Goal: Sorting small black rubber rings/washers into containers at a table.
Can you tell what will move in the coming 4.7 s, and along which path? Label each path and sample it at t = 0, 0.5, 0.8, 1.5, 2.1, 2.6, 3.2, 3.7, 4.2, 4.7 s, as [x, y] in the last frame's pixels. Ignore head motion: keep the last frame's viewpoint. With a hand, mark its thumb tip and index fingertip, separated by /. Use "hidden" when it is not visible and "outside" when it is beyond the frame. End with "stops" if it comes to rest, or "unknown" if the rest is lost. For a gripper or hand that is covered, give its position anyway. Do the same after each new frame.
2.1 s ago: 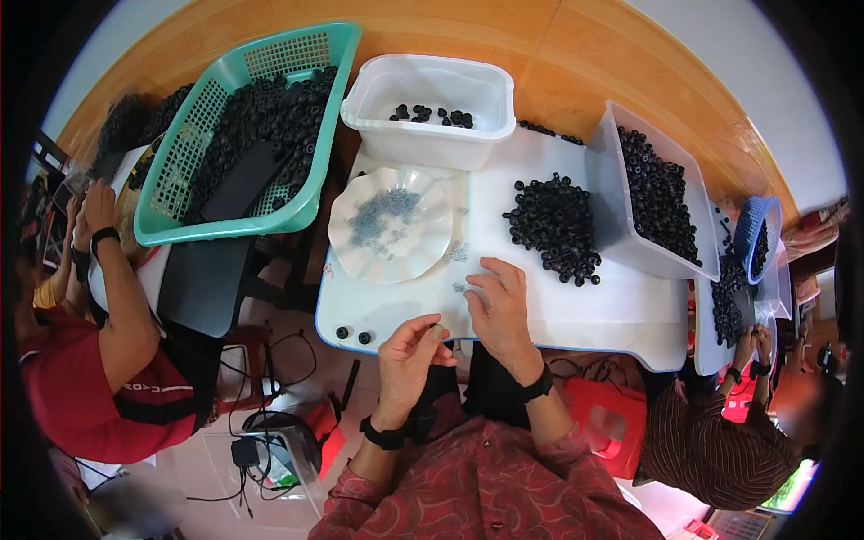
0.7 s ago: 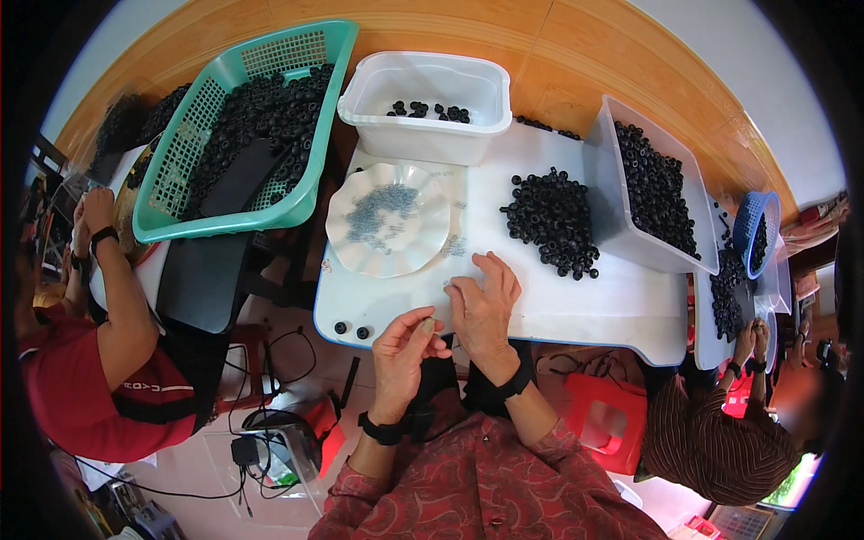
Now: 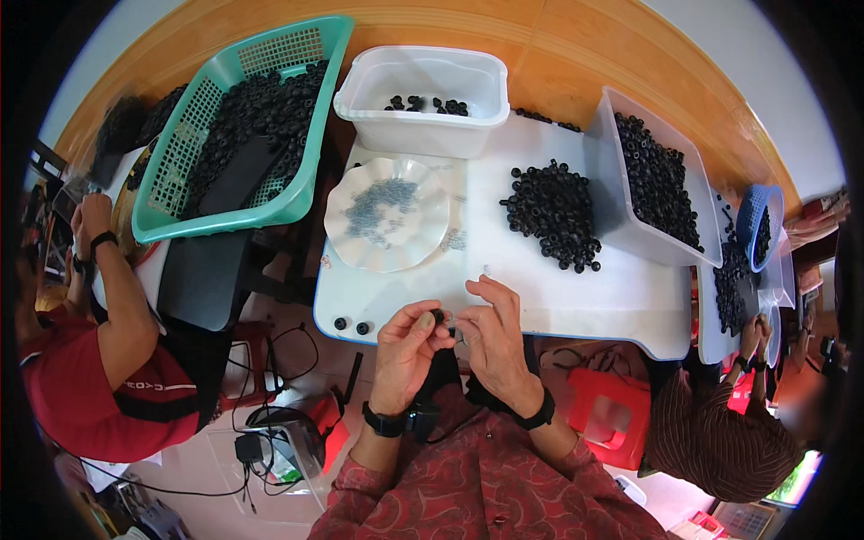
black rubber ring: [437, 316] [454, 323] [460, 326] [478, 331] [486, 329] stops
small black insert: hidden hidden hidden hidden hidden hidden hidden hidden [567, 279] [519, 319]
left hand: [425, 315]/[436, 301] [444, 321]/[453, 308] [448, 323]/[458, 310] [466, 327]/[477, 317] [475, 324]/[488, 316] [487, 324]/[499, 315] [487, 321]/[498, 315] [486, 323]/[497, 315] stops
right hand: [464, 324]/[466, 315] [470, 329]/[475, 324] [475, 332]/[481, 327] [491, 336]/[494, 332] [496, 328]/[500, 324] [505, 323]/[507, 319] [570, 279]/[570, 262] [568, 274]/[568, 266] [568, 284]/[570, 277] [524, 322]/[519, 310]

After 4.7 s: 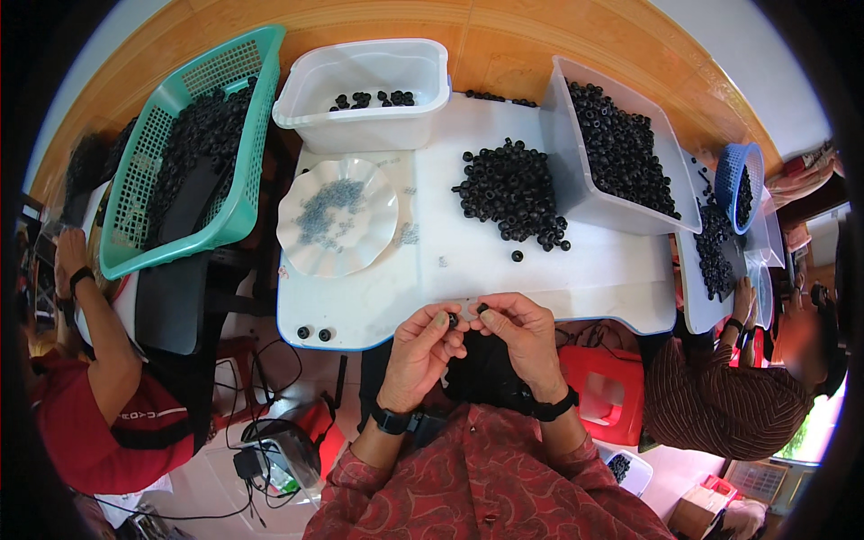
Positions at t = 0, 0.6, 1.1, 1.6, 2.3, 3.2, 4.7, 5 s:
right hand: [488, 312]/[482, 300] [477, 320]/[477, 310] [472, 322]/[469, 308] [471, 322]/[468, 308] [469, 323]/[470, 311] [472, 329]/[475, 318] [472, 337]/[477, 317] [450, 333]/[458, 301]

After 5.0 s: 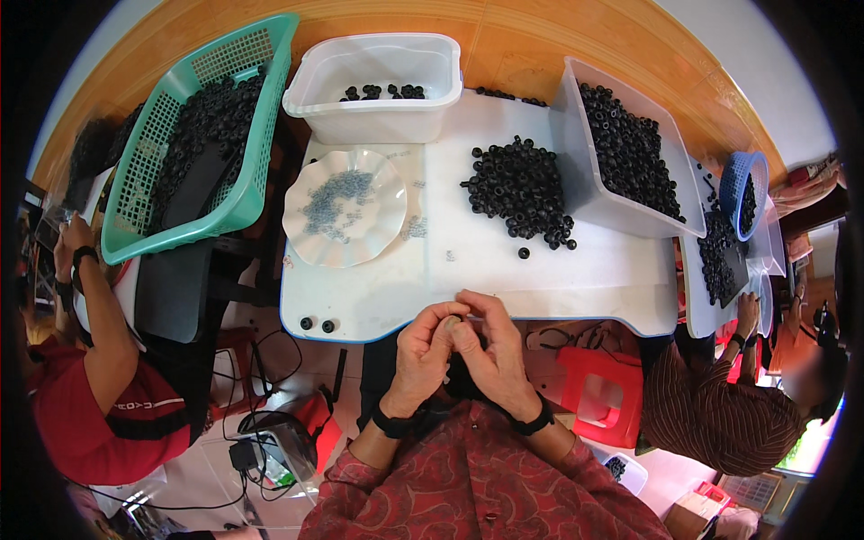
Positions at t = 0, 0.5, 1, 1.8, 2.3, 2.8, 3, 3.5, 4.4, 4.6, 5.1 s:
black rubber ring: hidden hidden hidden [441, 322] [427, 279] hidden hidden hidden hidden hidden hidden
left hand: [454, 319]/[466, 306] [442, 320]/[454, 310] [443, 321]/[454, 312] [431, 317]/[451, 308] [414, 265]/[437, 268] [375, 73]/[390, 86] [400, 125]/[411, 133] [428, 266]/[429, 258] [444, 270]/[449, 265] stops
right hand: [456, 327]/[465, 296] [424, 325]/[435, 293] [427, 320]/[435, 304] [415, 342]/[440, 294] [486, 301]/[492, 285] [500, 291]/[505, 281] [501, 290]/[505, 281] [450, 266]/[457, 255] [468, 270]/[455, 275] [466, 271]/[455, 277] [465, 274]/[463, 271]

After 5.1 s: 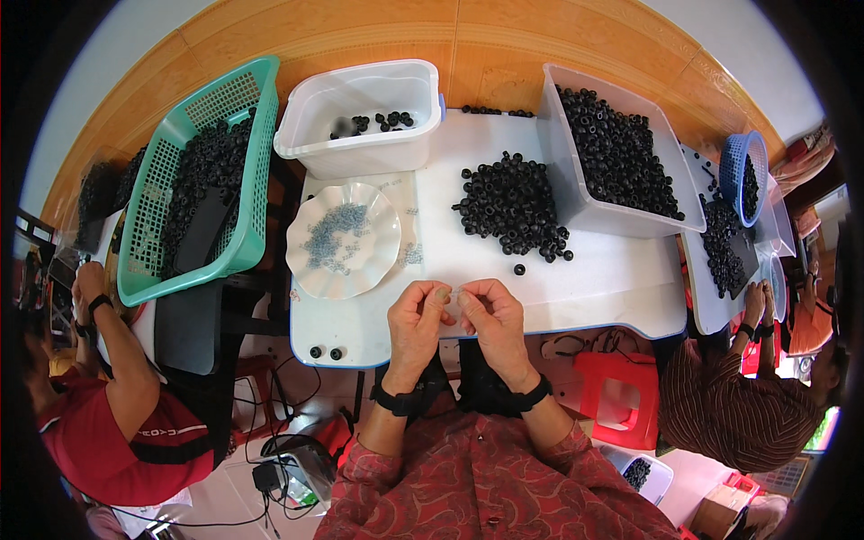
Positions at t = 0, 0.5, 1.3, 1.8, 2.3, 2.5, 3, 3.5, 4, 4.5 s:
black rubber ring: [520, 269] [520, 269] [520, 269] [520, 269] [512, 279] [501, 296] [477, 315] [472, 322] [472, 338] [462, 328]
tiny metal spring: [456, 294] [481, 300] [502, 306] hidden hidden hidden [490, 318] [478, 324] hidden hidden
left hand: [444, 291]/[448, 291] [453, 274]/[453, 267] [497, 302]/[498, 303] [512, 281]/[512, 275] [512, 288]/[512, 271] [501, 305]/[503, 289] [466, 315]/[476, 301] [464, 322]/[473, 308] [464, 336]/[474, 325] [454, 328]/[465, 318]
right hand: [462, 296]/[460, 292] [482, 302]/[487, 298] [509, 311]/[501, 313] [529, 301]/[521, 304] [538, 305]/[531, 307] [530, 309]/[524, 309] [499, 322]/[500, 320] [488, 328]/[488, 325] [482, 339]/[487, 336] [510, 293]/[510, 277]

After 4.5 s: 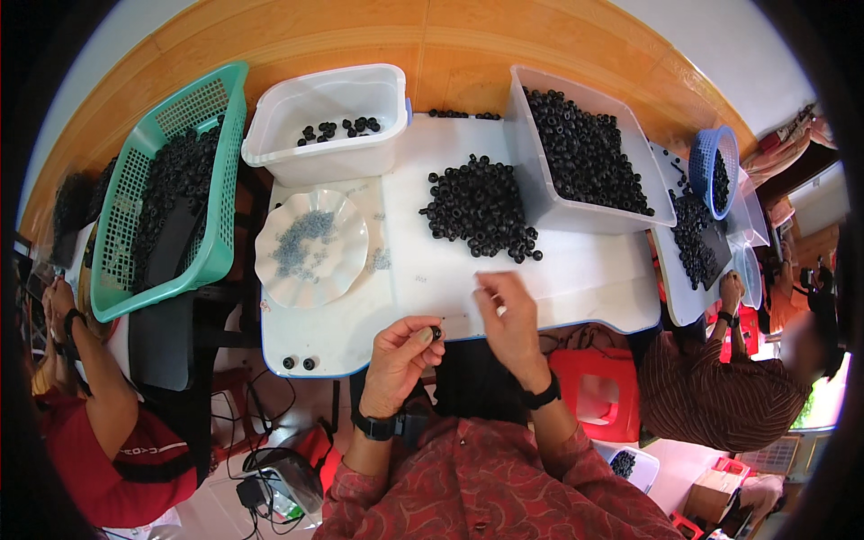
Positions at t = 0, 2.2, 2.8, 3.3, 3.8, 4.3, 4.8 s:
small black insert: hidden hidden [480, 281] [443, 321] [443, 318] [439, 323] [438, 325]
right hand: [481, 295]/[481, 279] [504, 283]/[502, 273] [480, 284]/[485, 278] [450, 322]/[448, 312] [449, 322]/[443, 312] [444, 328]/[441, 319] [444, 330]/[441, 320]

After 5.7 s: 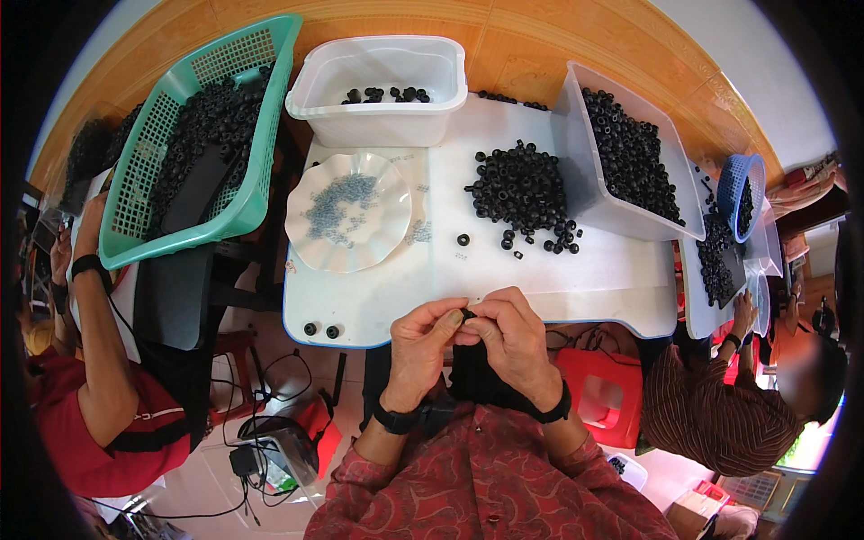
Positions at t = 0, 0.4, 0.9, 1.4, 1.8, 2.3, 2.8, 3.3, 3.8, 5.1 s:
black rubber ring: [467, 315] [463, 316] [458, 318] [453, 320] [448, 319] [444, 303] [441, 288] hidden hidden hidden
left hand: [455, 312]/[465, 300] [456, 316]/[464, 306] [462, 322]/[472, 314] [441, 316]/[460, 305] [435, 316]/[455, 302] [449, 316]/[461, 303] [427, 270]/[450, 272] [390, 72]/[404, 85] [454, 233]/[455, 234] [457, 245]/[454, 233]
right hand: [477, 317]/[481, 308] [469, 330]/[477, 320] [472, 336]/[479, 328] [476, 328]/[481, 317] [465, 326]/[472, 306] [433, 329]/[458, 292] [464, 323]/[484, 283] [496, 298]/[505, 279] [502, 291]/[506, 279] [491, 281]/[492, 270]

